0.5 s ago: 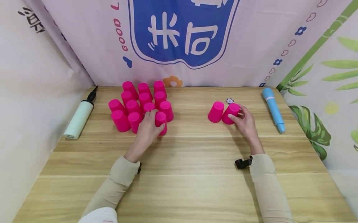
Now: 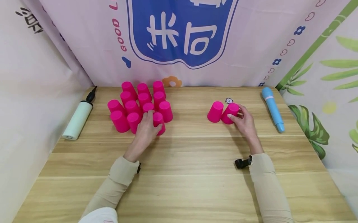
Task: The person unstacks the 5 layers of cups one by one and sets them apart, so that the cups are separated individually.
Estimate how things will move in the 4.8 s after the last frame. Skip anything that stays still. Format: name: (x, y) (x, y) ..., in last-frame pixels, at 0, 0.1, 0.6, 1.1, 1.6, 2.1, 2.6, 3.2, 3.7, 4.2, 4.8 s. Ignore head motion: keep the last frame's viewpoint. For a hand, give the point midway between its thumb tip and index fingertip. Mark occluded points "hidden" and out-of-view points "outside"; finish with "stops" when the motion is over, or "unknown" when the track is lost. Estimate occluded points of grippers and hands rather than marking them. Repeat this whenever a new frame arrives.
pink plastic cup: (215, 112) (215, 112) (215, 112) (215, 112) (215, 112) (217, 112) (211, 114) (189, 121) (159, 128) (144, 133) (143, 134)
left hand: (154, 119) (153, 119) (153, 119) (154, 117) (200, 109) (214, 107) (208, 109) (187, 119) (155, 125) (139, 130) (138, 131)

